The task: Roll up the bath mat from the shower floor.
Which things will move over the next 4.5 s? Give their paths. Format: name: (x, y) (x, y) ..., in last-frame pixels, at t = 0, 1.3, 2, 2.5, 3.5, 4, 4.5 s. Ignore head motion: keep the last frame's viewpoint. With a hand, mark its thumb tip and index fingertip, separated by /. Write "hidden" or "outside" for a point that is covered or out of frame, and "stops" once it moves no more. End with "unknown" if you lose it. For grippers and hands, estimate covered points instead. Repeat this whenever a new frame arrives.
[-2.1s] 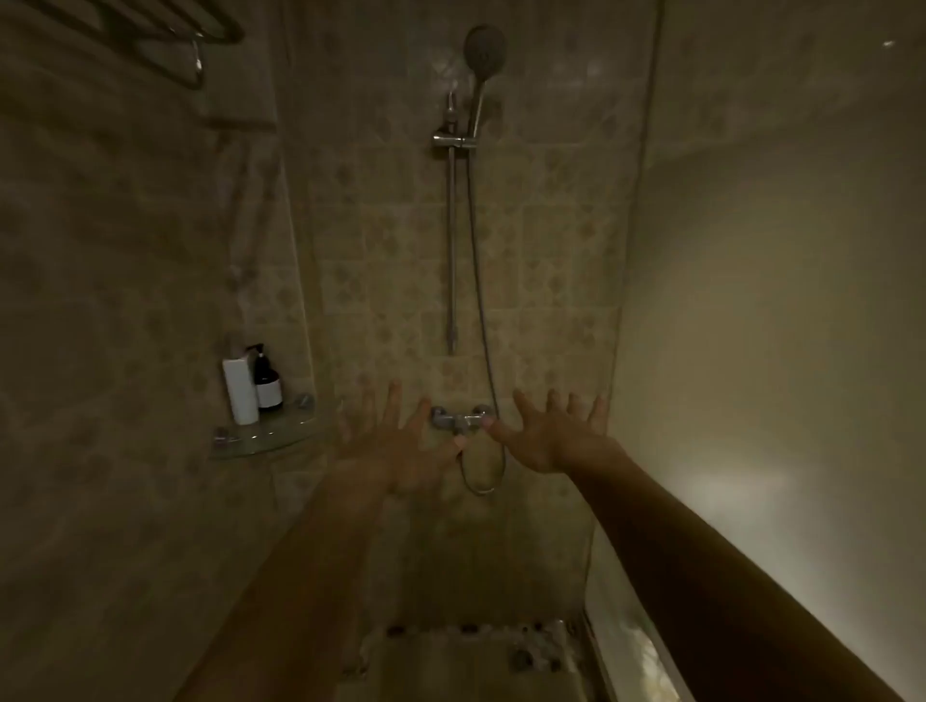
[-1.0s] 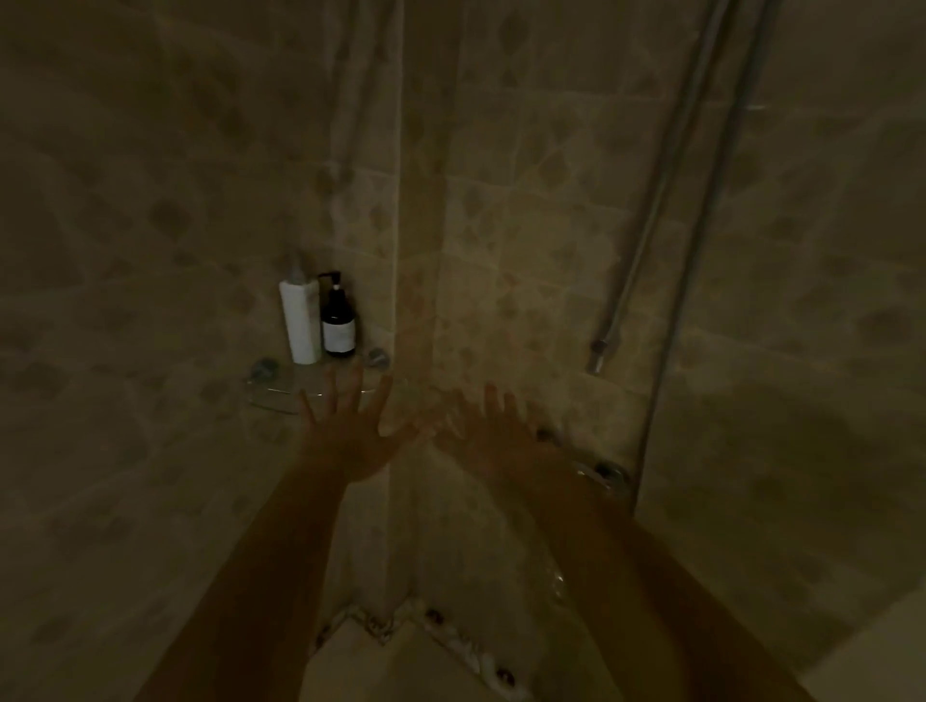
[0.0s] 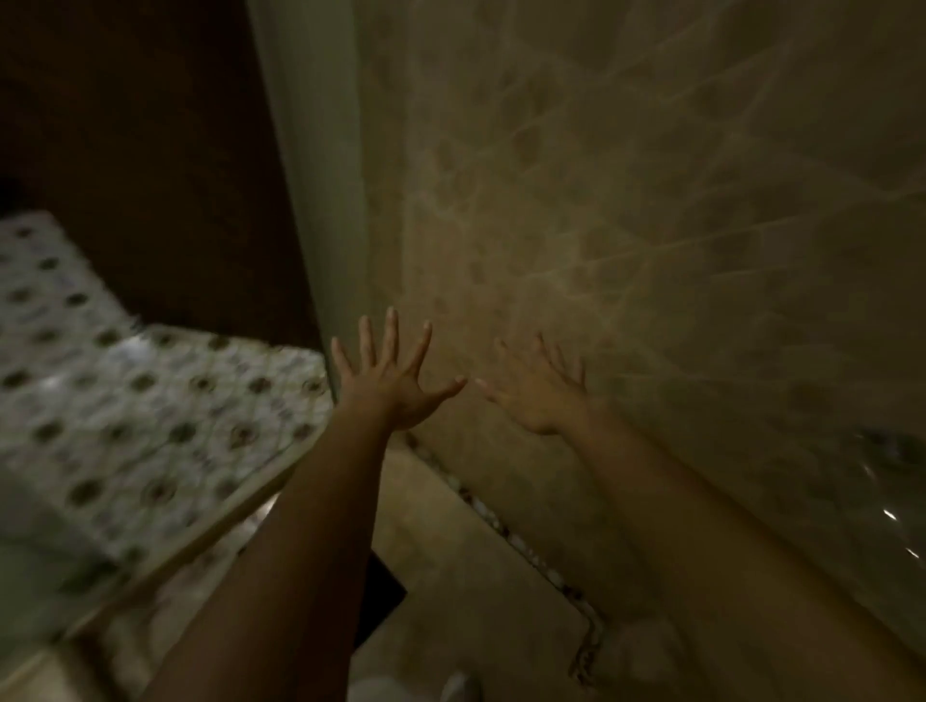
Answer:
black rubber bath mat: (373, 596) (373, 596) (346, 606) (345, 601) (338, 590) (343, 596) (342, 597)
left hand: (466, 376)/(426, 317) (280, 556)/(251, 548) (248, 555)/(246, 551) (252, 555)/(249, 559) (257, 562)/(253, 553) (257, 559)/(254, 555) (263, 570)/(259, 558)
right hand: (476, 377)/(501, 337) (307, 524)/(301, 501) (309, 504)/(301, 503) (307, 510)/(306, 509) (301, 518)/(301, 513) (307, 517)/(303, 512) (320, 518)/(310, 519)

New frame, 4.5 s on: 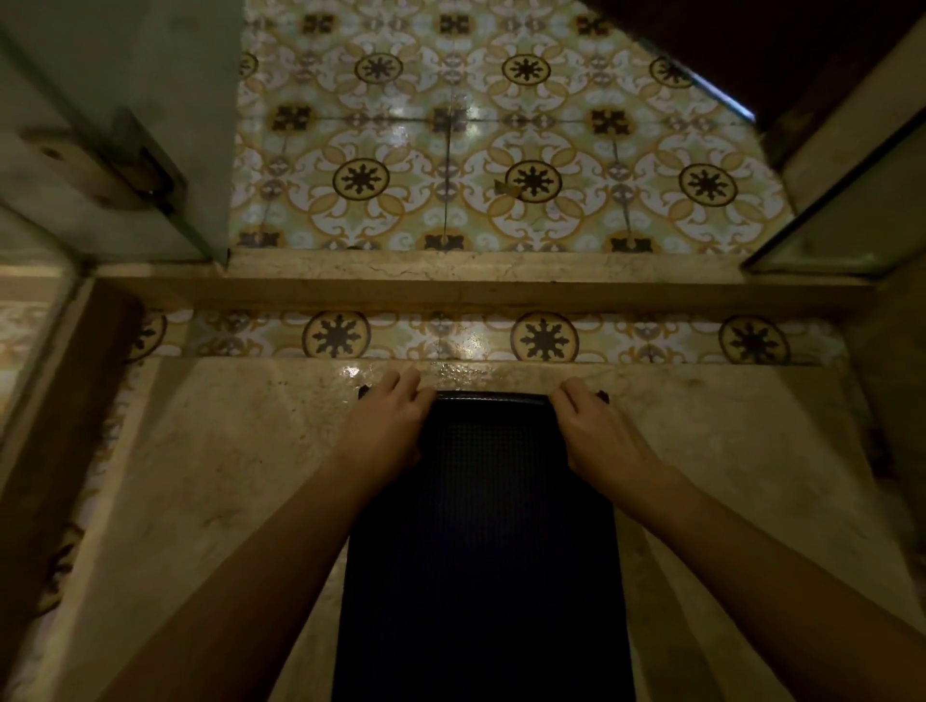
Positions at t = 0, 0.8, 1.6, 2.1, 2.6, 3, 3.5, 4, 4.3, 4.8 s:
black rubber bath mat: (485, 550) (482, 560) (486, 586) (485, 588) (484, 597) (484, 603) (484, 611) (484, 624) (486, 632) (486, 642)
left hand: (411, 431)/(422, 401) (405, 422)/(420, 394) (412, 427)/(414, 424) (416, 429)/(426, 414) (416, 442)/(427, 424) (412, 450)/(425, 442) (413, 454)/(430, 444) (413, 468)/(431, 452) (412, 471)/(427, 458) (413, 485)/(421, 474)
right hand: (584, 437)/(564, 419) (588, 430)/(564, 410) (571, 443)/(559, 425) (562, 445)/(551, 421) (566, 460)/(555, 436) (569, 457)/(552, 435) (565, 467)/(543, 437) (567, 482)/(550, 459) (566, 478)/(552, 460) (565, 504)/(560, 477)

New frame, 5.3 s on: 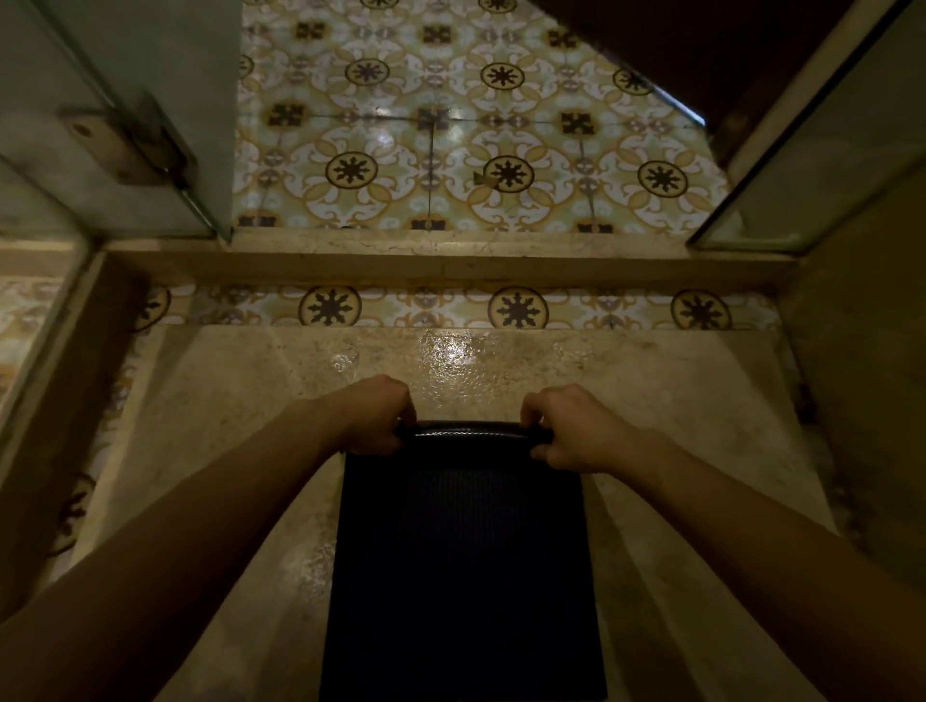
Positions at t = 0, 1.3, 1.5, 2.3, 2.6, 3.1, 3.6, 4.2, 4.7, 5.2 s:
black rubber bath mat: (464, 562) (465, 567) (466, 573) (473, 498) (478, 472) (474, 476) (477, 480) (478, 484) (479, 491) (478, 497)
left hand: (403, 436)/(413, 429) (403, 466)/(416, 435) (393, 475)/(414, 441) (406, 407)/(420, 386) (409, 387)/(420, 371) (411, 406)/(419, 386) (406, 413)/(417, 397) (402, 413)/(420, 401) (403, 425)/(420, 414) (401, 443)/(418, 417)
right hand: (535, 454)/(528, 426) (535, 478)/(519, 439) (536, 477)/(526, 446) (545, 412)/(533, 394) (538, 392)/(527, 372) (550, 402)/(530, 375) (552, 405)/(534, 381) (538, 408)/(530, 389) (539, 432)/(528, 396) (543, 448)/(525, 402)

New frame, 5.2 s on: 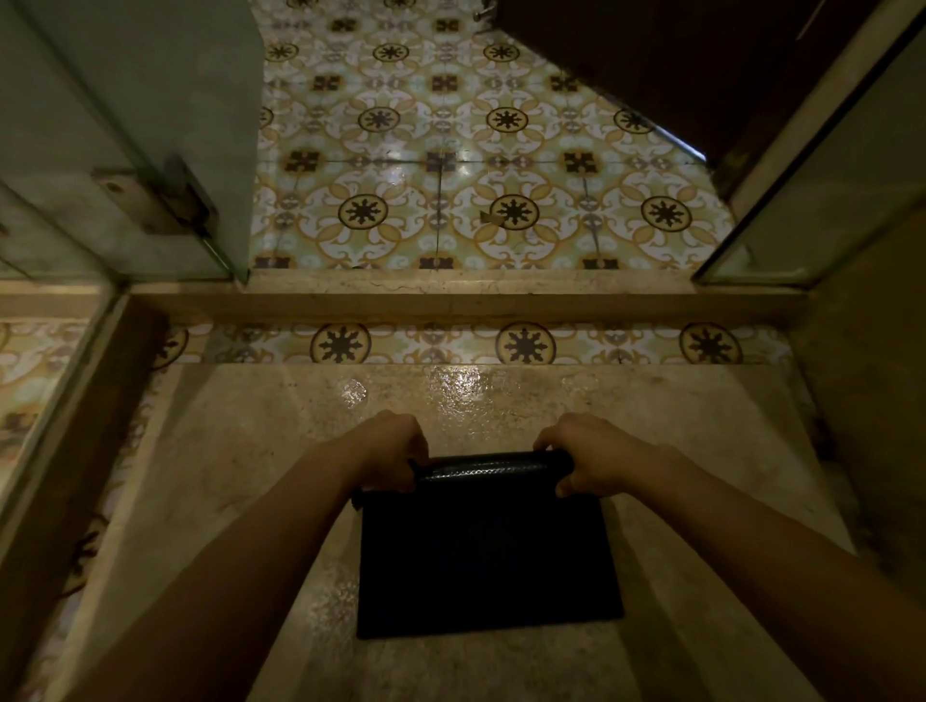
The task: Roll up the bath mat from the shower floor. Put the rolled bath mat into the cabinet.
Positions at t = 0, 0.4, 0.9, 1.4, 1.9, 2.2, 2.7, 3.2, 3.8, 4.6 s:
black rubber bath mat: (486, 540) (488, 541) (487, 545) (488, 555) (487, 565) (489, 573) (497, 612) (498, 648) hidden hidden
left hand: (409, 484)/(426, 456) (411, 488)/(422, 465) (412, 509)/(433, 470) (408, 525)/(423, 494) (411, 555)/(427, 507) (410, 565)/(424, 523) (433, 638)/(433, 567) outside/(422, 622) unknown
right hand: (552, 489)/(533, 440) (559, 488)/(538, 449) (557, 494)/(547, 464) (563, 518)/(545, 482) (569, 549)/(551, 499) (579, 571)/(552, 513) (568, 652)/(559, 577) outside/(557, 612) unknown

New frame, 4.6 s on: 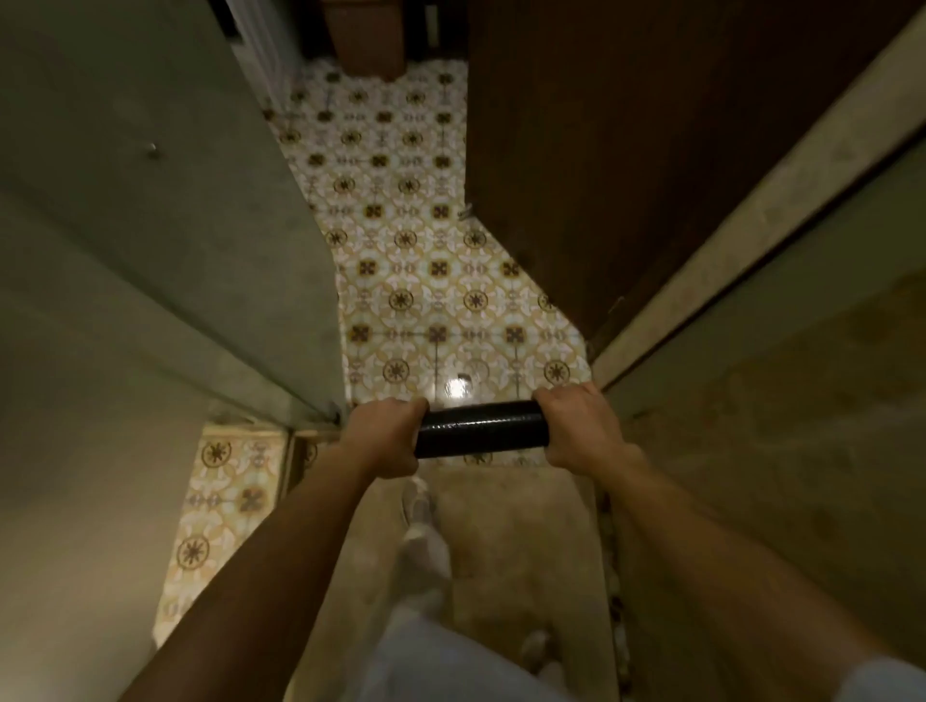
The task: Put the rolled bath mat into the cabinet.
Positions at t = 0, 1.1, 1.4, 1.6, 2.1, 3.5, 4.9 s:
black rubber bath mat: (482, 428) (432, 93) (419, 59) (396, 38) outside outside outside
left hand: (415, 459)/(423, 421) (385, 118)/(383, 95) (375, 80)/(373, 59) (357, 57)/(356, 38) outside outside outside
right hand: (551, 445)/(541, 413) (486, 104)/(476, 79) (468, 69)/(457, 43) (444, 48)/(434, 23) outside outside outside

